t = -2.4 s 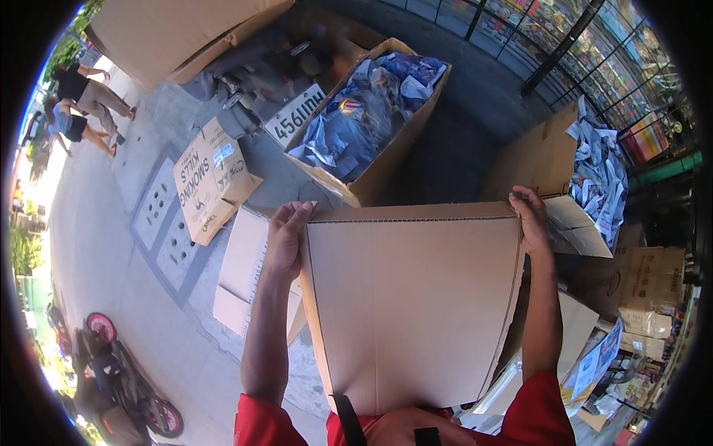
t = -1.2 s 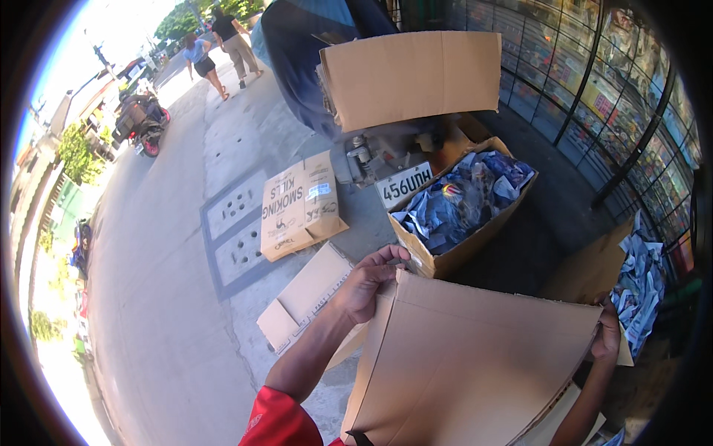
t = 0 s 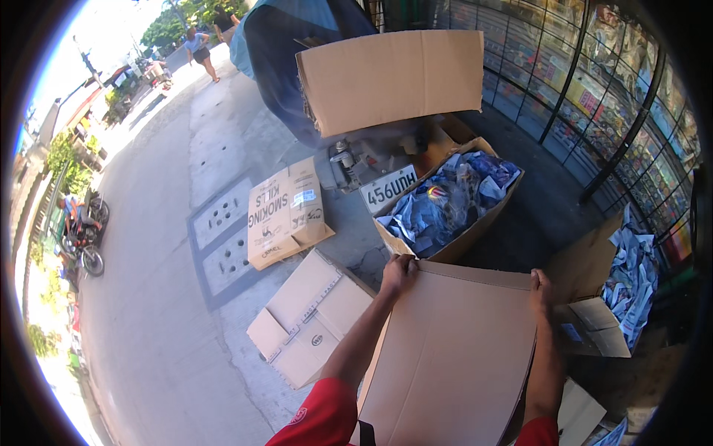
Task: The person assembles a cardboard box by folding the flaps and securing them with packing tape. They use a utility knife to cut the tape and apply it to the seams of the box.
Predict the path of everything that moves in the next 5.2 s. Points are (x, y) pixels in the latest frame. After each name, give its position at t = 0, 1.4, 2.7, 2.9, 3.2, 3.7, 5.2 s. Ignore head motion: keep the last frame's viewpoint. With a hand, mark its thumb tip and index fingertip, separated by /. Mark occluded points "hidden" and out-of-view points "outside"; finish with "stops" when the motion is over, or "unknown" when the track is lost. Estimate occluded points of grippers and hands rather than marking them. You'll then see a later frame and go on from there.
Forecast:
large flat cardboard sheet: (457, 351) (455, 362) (518, 379) (520, 390) (494, 416) (418, 402) (438, 390)
yellow utility knife: hidden (556, 443) (556, 443) (556, 443) (556, 443) (566, 431) (378, 433)
left hand: (414, 261)/(414, 257) (412, 274)/(407, 278) (421, 269)/(407, 255) (401, 300)/(388, 277) (344, 376)/(327, 360) (372, 426)/(346, 416) (385, 419)/(381, 415)
right hand: (535, 270)/(535, 271) (529, 288)/(530, 297) outside unknown

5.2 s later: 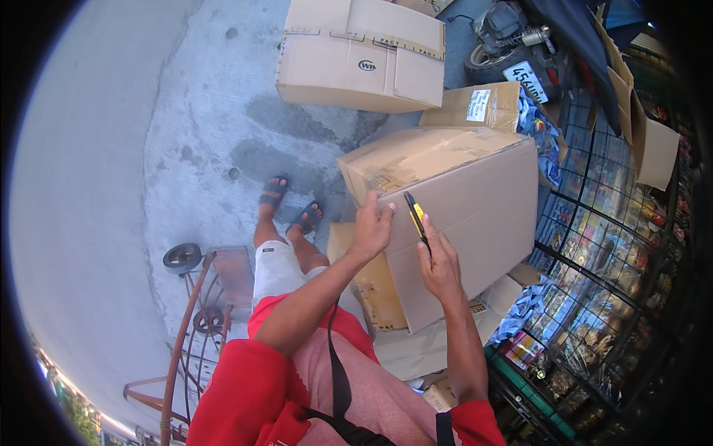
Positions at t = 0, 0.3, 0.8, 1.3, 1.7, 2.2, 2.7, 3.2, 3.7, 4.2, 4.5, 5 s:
large flat cardboard sheet: (468, 223) (469, 225) (459, 224) (456, 230) (452, 228) (440, 220) (456, 223) stops
yellow utility knife: (418, 216) (409, 210) (419, 265) (420, 311) (420, 330) (424, 338) (403, 338) (386, 325) (384, 322) (372, 321) (388, 326) (388, 319)
left hand: (392, 204)/(382, 196) (389, 203)/(380, 195) (380, 196)/(370, 188) (367, 184)/(358, 177) (363, 178)/(354, 173) (355, 163)/(339, 151) (420, 238)/(442, 203) (414, 299)/(449, 278) (415, 298)/(449, 274) (416, 298)/(450, 272) stops
right hand: (423, 245)/(427, 215) (415, 240)/(415, 209) (420, 291)/(420, 264) (421, 331)/(423, 310) (421, 347)/(424, 328) (425, 358)/(431, 343) (398, 355)/(413, 343) (377, 340)/(396, 332) (373, 334)/(392, 331) (360, 332)/(381, 327) (376, 338)/(397, 334) (380, 329)/(397, 326)

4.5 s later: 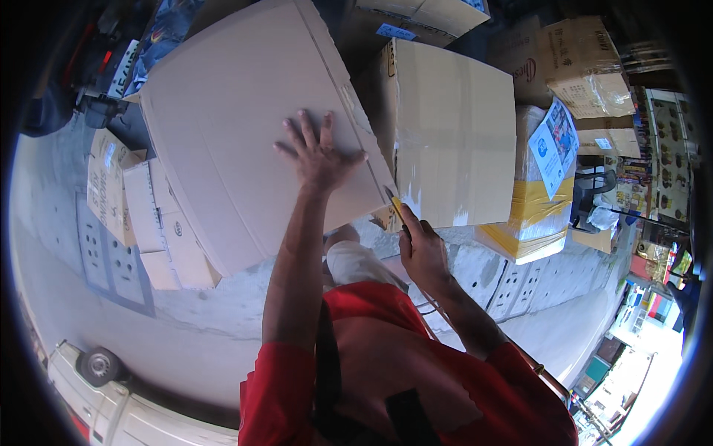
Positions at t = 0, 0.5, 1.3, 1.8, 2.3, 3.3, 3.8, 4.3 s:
large flat cardboard sheet: (262, 132) (262, 132) (262, 132) (262, 132) (262, 132) (255, 141) (256, 147) (250, 141)
yellow utility knife: (398, 206) (388, 202) (387, 199) (392, 220) (368, 232) (216, 280) (216, 293) (273, 323)
right hand: (402, 235)/(404, 205) (393, 227)/(395, 200) (394, 224)/(396, 197) (403, 248)/(403, 223) (387, 246)/(383, 214) (255, 289)/(246, 263) (253, 305)/(249, 279) (291, 324)/(293, 305)

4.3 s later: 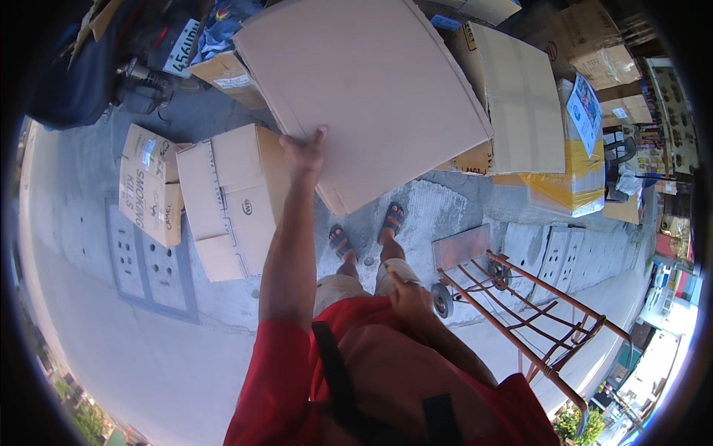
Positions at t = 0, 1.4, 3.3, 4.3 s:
large flat cardboard sheet: (362, 95) (351, 75) stops
yellow utility knife: (393, 274) (526, 152) stops
left hand: (324, 130)/(296, 134) (505, 179)/(500, 176) (576, 200)/(568, 206) (595, 219)/(589, 224)
right hand: (395, 285)/(394, 266) (503, 259)/(502, 254) (631, 118)/(633, 114) (632, 73)/(636, 70)

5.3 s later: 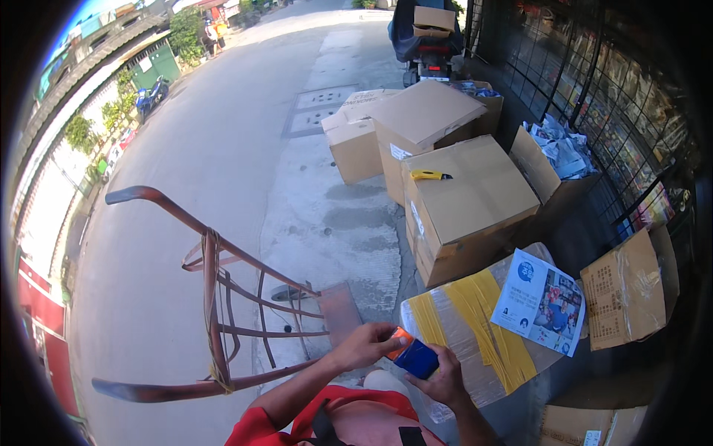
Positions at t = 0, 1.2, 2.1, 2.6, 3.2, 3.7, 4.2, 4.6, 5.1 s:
large flat cardboard sheet: (427, 110) (427, 110) (427, 110) (428, 111) (430, 114) (424, 121) (431, 126) (429, 122) (426, 114)
blue and orange tape dispenser: (413, 355) (415, 87) (411, 93) stops
left hand: (407, 340)/(406, 335) (390, 76)/(388, 81) (394, 114)/(393, 118) (397, 124)/(397, 128) (401, 126)/(400, 131) (401, 121)/(399, 128) (405, 115)/(404, 123) (407, 119)/(405, 126) (403, 125)/(401, 131)
right hand: (406, 378)/(429, 344) (421, 106)/(420, 89) (412, 98)/(415, 96) (409, 98)/(413, 100) (410, 102)/(413, 102) (413, 102)/(416, 102) (420, 100)/(421, 99) (417, 101)/(418, 100) (409, 104)/(413, 102)

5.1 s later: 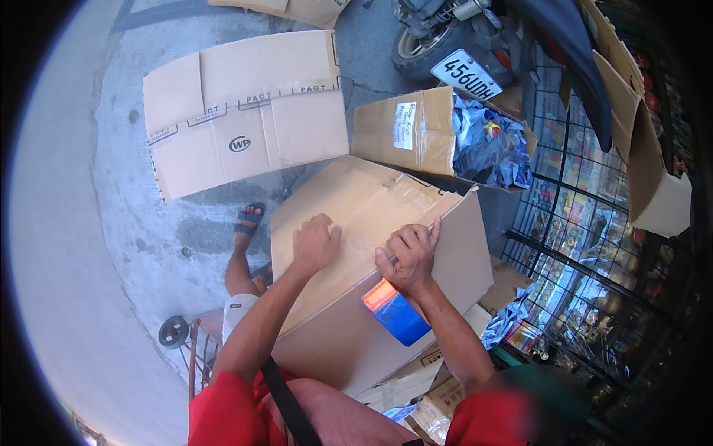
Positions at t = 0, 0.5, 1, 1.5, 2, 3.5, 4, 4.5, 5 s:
large flat cardboard sheet: (396, 307) (392, 309) (400, 313) (407, 313) (401, 309) (395, 313) (387, 301) (371, 269) (371, 260)
blue and orange tape dispenser: (396, 311) (396, 311) (396, 311) (396, 311) (396, 311) (396, 311) (406, 309) (409, 311) (422, 332)
left hand: (339, 231)/(328, 224) (349, 227)/(338, 221) (362, 224)/(350, 216) (366, 223)/(354, 216) (367, 228)/(355, 224) (298, 345)/(294, 342) (310, 329)/(290, 294) (306, 285)/(303, 264) (388, 349)/(405, 329)
right hand: (381, 251)/(392, 249) (392, 245)/(400, 241) (408, 239)/(409, 235) (414, 238)/(416, 233) (408, 242)/(412, 237) (410, 229)/(414, 226) (395, 275)/(404, 251) (396, 323)/(404, 294) (418, 338)/(428, 323)

